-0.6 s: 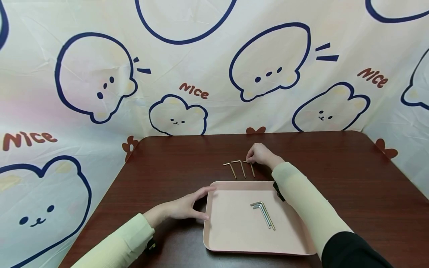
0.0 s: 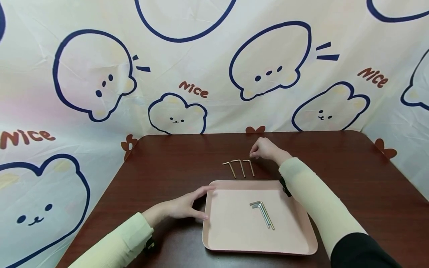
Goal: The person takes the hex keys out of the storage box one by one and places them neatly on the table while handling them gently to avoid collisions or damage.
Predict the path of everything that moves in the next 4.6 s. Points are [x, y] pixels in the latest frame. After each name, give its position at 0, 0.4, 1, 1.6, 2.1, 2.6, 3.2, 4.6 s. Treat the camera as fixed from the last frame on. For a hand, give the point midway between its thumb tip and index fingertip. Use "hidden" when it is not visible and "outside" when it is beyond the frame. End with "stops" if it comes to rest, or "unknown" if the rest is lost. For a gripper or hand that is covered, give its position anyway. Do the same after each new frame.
right hand: [246, 156] [249, 153] [250, 153] [250, 159] [251, 168] [252, 178] [249, 192] [249, 210]

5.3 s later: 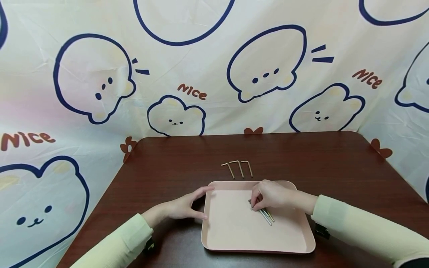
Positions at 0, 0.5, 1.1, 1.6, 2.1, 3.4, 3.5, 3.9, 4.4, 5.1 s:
silver hex key: [263, 216] [264, 216] [262, 213] [261, 209] [262, 203] [262, 183] [262, 181] [262, 176] [262, 169] [261, 160]
right hand: [248, 210] [248, 210] [247, 207] [247, 202] [247, 197] [248, 177] [248, 175] [249, 169] [249, 162] [251, 154]

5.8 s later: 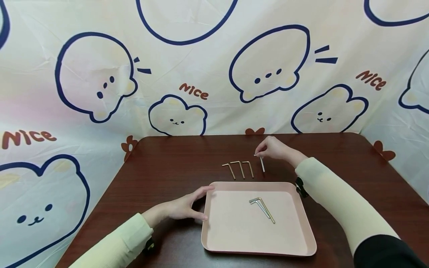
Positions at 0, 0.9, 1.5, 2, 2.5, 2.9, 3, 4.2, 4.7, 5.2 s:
right hand: [252, 155] [251, 160] [252, 163] [252, 158] [258, 150] [259, 151] [258, 152] [258, 170] [258, 184] [256, 197]

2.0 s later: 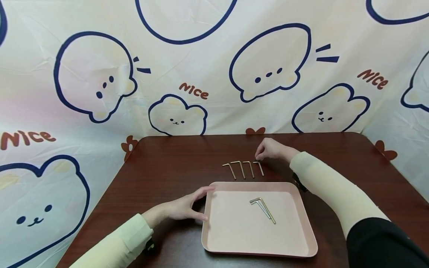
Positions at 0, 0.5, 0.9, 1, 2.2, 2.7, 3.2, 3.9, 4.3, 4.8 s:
right hand: [252, 158] [258, 150] [259, 151] [259, 152] [258, 170] [258, 184] [256, 197] [252, 207] stops

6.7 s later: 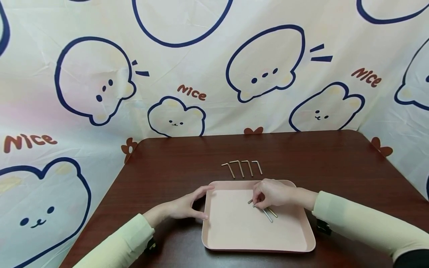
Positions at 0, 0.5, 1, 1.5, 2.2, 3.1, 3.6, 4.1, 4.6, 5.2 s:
silver hex key: [266, 213] [264, 209] [263, 197] [263, 190] [265, 173] [269, 156] [270, 153] [270, 154] [270, 162] [271, 167]
right hand: [251, 206] [250, 199] [249, 191] [251, 185] [253, 167] [259, 149] [261, 146] [262, 148] [262, 156] [261, 162]

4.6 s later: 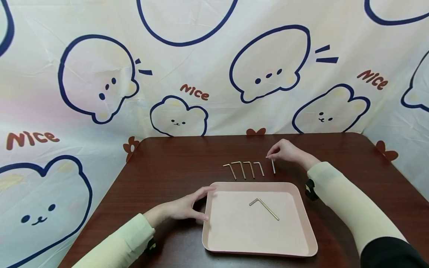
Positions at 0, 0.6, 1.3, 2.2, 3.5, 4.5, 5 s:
right hand: [264, 157] [263, 163] [261, 163] [266, 153] [258, 178] [254, 200] [253, 205]

